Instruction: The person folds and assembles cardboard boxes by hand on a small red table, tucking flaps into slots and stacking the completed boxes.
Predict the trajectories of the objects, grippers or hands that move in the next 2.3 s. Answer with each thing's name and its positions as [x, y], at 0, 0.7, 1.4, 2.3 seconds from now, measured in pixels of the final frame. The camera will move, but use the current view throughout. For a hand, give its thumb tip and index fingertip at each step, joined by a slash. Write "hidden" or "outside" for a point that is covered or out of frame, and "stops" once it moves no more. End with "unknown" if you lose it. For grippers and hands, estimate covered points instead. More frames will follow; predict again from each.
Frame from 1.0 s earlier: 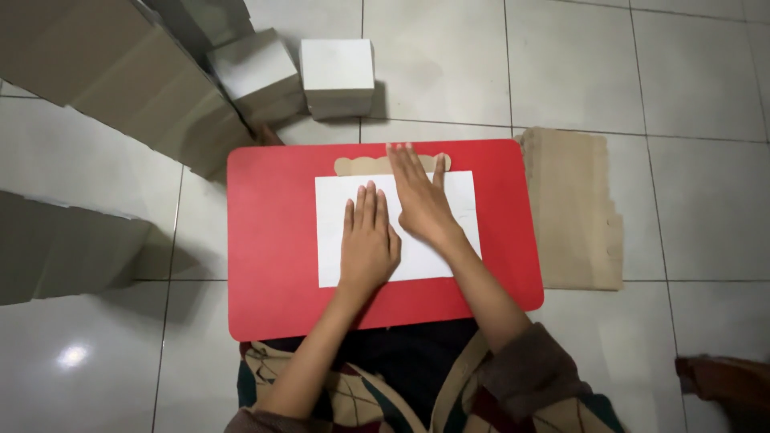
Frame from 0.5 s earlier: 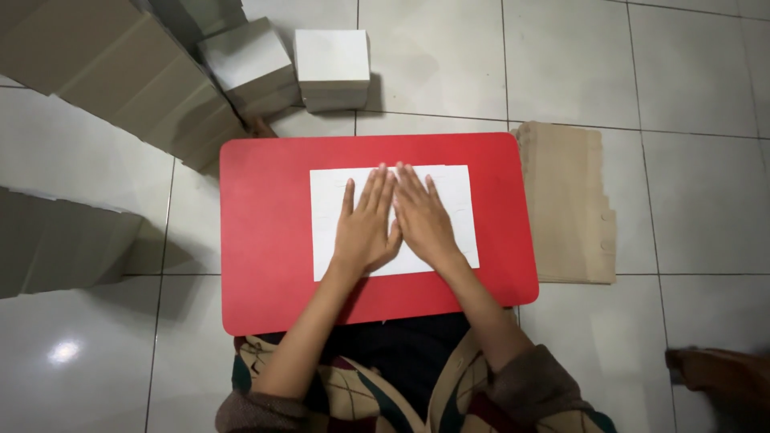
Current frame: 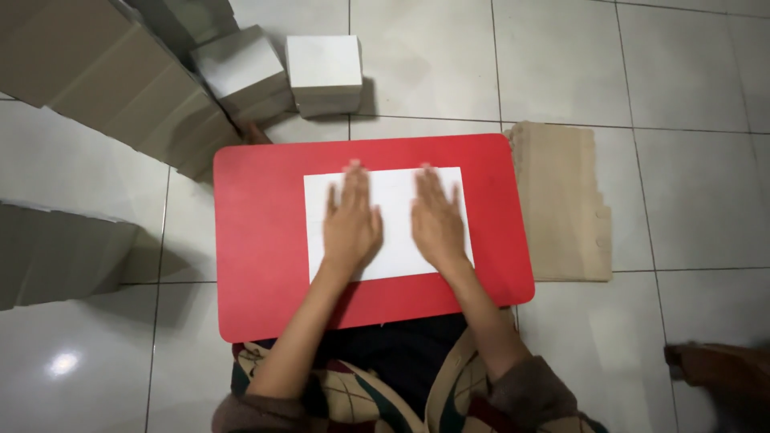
white and brown cardboard box blank: [390, 224] [391, 209] [365, 248] [377, 255]
left hand: [375, 208]/[364, 170] [341, 154]/[342, 159] [309, 163]/[310, 163] [421, 235]/[422, 227]
right hand: [416, 204]/[416, 174] [450, 164]/[457, 142] [448, 200]/[450, 189] [442, 226]/[448, 231]

